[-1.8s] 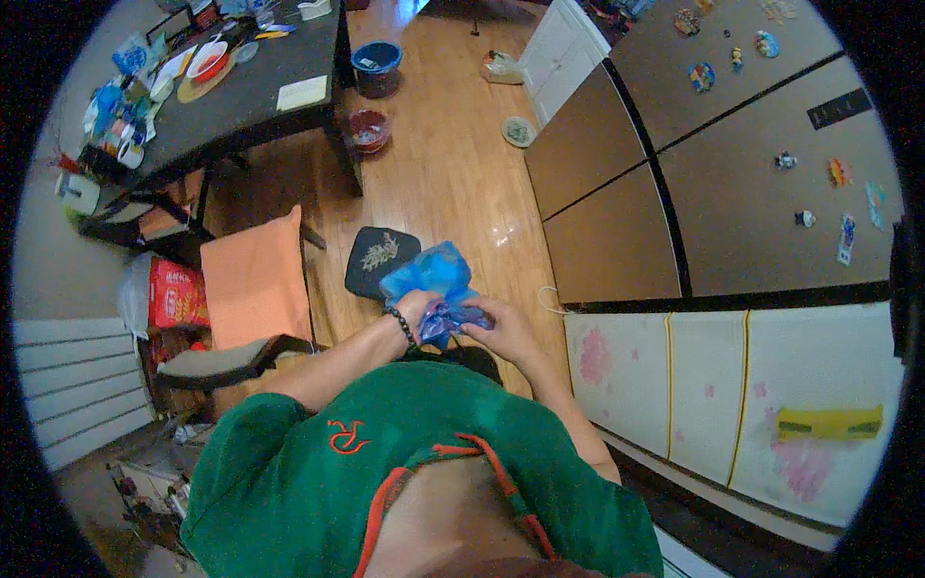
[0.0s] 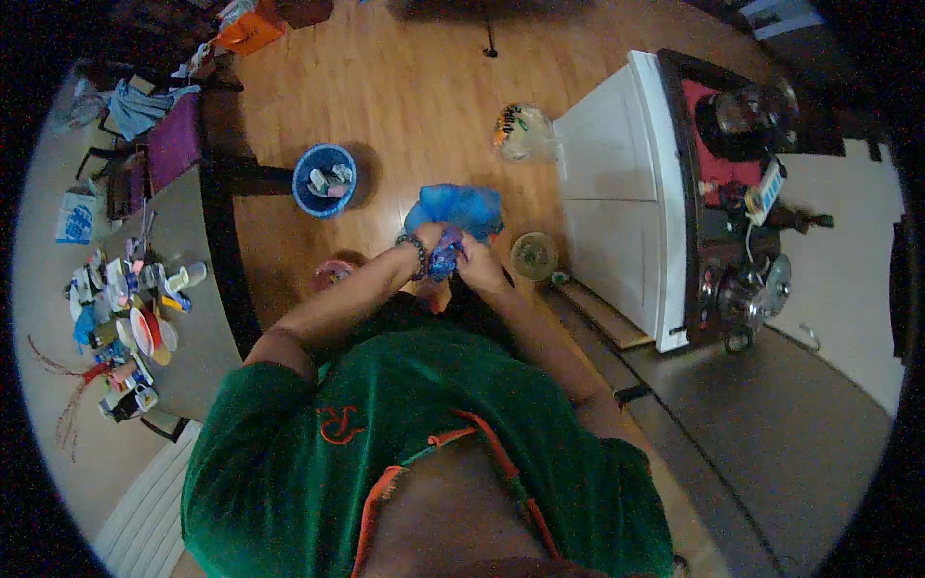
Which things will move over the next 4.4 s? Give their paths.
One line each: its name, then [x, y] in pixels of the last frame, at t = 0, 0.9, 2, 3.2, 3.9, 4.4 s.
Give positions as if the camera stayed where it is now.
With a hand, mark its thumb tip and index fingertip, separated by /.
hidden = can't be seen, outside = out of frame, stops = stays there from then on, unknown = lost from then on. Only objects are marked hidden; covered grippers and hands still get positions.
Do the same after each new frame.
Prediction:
blue plastic bag: [452, 221] [458, 153] [453, 147] [469, 126] [487, 131] [498, 130]
left hand: [444, 232]/[445, 234] [461, 158]/[454, 165] [415, 141]/[411, 138] [432, 98]/[424, 105] [459, 97]/[458, 104] [467, 105]/[461, 101]
right hand: [453, 253]/[452, 227] [473, 174]/[474, 167] [502, 136]/[499, 135] [519, 135]/[516, 133] [524, 135]/[525, 132] [532, 142]/[538, 137]

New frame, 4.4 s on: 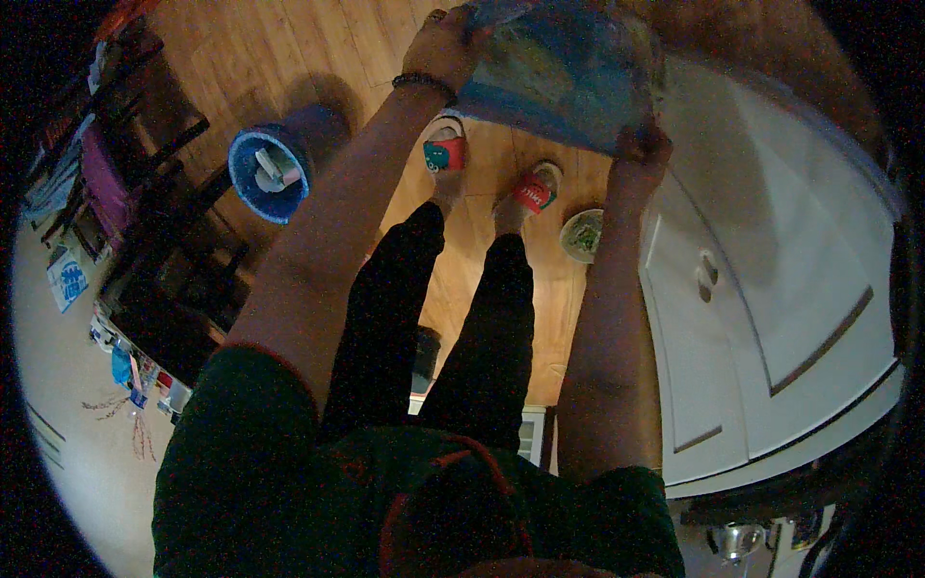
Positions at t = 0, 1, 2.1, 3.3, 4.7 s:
blue plastic bag: [561, 72] [518, 62] [504, 65] [547, 59] [547, 59]
ear of corn: hidden hidden hidden [654, 167] [641, 139]
clear printed plastic bag: [620, 61] [620, 61] [620, 61] [633, 62] [631, 83]
left hand: [488, 31]/[474, 14] [530, 77]/[531, 58] [470, 78]/[472, 60] [648, 136]/[661, 127] [642, 73]/[649, 70]
right hand: [631, 132]/[646, 122] [556, 99]/[556, 91] [508, 62]/[514, 50] [660, 160]/[668, 151] [652, 130]/[650, 113]

